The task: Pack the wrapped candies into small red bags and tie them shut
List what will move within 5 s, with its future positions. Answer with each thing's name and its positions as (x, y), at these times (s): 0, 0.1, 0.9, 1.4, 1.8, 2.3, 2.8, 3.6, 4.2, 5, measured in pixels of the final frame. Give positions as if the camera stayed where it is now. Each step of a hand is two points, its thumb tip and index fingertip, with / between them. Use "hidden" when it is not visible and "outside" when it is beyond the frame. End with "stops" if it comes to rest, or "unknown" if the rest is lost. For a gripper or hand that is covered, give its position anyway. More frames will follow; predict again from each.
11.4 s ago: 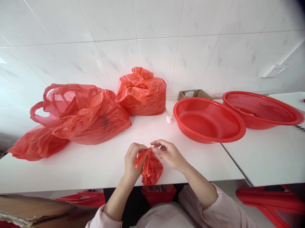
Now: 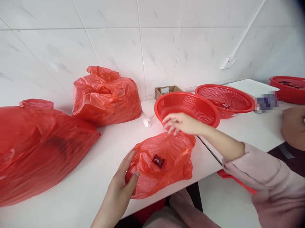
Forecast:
small red plastic bag: (161, 163) (160, 164) (160, 166) (161, 169) (161, 169) (160, 168) (160, 168) (159, 167) (160, 169) (160, 170)
red wrapped candy: hidden hidden (170, 134) (155, 167) stops
dark red wrapped candy: hidden hidden hidden hidden (178, 116) (165, 151) (163, 159) stops
dark red wrapped candy: hidden hidden hidden hidden (193, 126) (193, 126) (192, 125) (149, 178) stops
red wrapped candy: hidden hidden hidden hidden hidden hidden hidden (191, 130) (190, 127) (167, 174)
left hand: (139, 170)/(136, 150) (139, 172)/(136, 151) (138, 167)/(134, 151) (138, 169)/(132, 152) (137, 167)/(131, 152) stops
right hand: (169, 124)/(163, 124) (174, 122)/(170, 120) (167, 127)/(168, 129) unknown

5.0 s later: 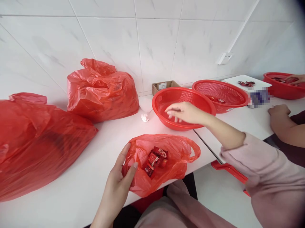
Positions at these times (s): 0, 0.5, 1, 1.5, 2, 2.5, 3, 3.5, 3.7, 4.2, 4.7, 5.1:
small red plastic bag: (158, 162) (159, 163) (158, 163) (158, 165) (157, 165) (153, 166) (155, 172) outside outside outside (147, 181) (143, 174)
red wrapped candy: hidden (177, 121) (173, 116) (176, 114) (161, 137) (156, 160) (156, 160) hidden hidden hidden hidden hidden
left hand: (138, 160)/(128, 145) (139, 160)/(128, 145) (137, 160)/(128, 145) (135, 163)/(126, 147) (136, 161)/(127, 145) (132, 166)/(119, 146) (120, 176)/(119, 180) (109, 200)/(113, 151) (165, 211)/(166, 164) (149, 167)/(148, 179) (145, 164)/(149, 167) (129, 148)/(136, 139)
right hand: (168, 115)/(165, 114) (181, 128)/(174, 126) (173, 122)/(168, 121) (172, 119)/(173, 117) (156, 147)/(152, 147) (163, 148)/(154, 141) (193, 149)/(192, 149) (205, 144)/(198, 139) (175, 206)/(166, 209) (154, 179)/(153, 171) (148, 138)/(137, 139) (138, 146)/(136, 149)

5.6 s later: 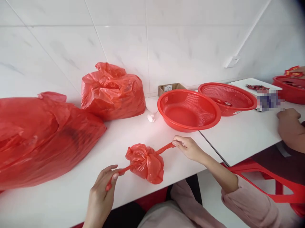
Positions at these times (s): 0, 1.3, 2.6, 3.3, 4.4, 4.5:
small red plastic bag: (146, 163) (146, 172) (141, 169) (136, 179) (135, 175) (135, 175)
left hand: (117, 175)/(123, 174) (139, 153)/(146, 162) (138, 160)/(140, 154) (129, 166)/(137, 157) (121, 163)/(125, 153) (120, 164)/(124, 153)
right hand: (173, 142)/(175, 147) (148, 141)/(149, 137) (143, 158)/(139, 158) (152, 168)/(147, 168) (133, 178)/(132, 162) (133, 178)/(132, 161)

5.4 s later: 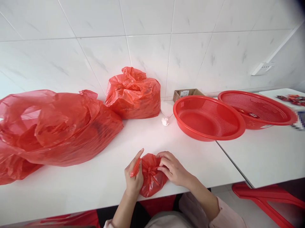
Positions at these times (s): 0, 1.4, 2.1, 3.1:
left hand: (139, 160)/(141, 150) (147, 163)/(152, 153) (147, 164)/(152, 153) (147, 166)/(153, 154)
right hand: (160, 166)/(162, 170) (159, 166)/(155, 165) stops

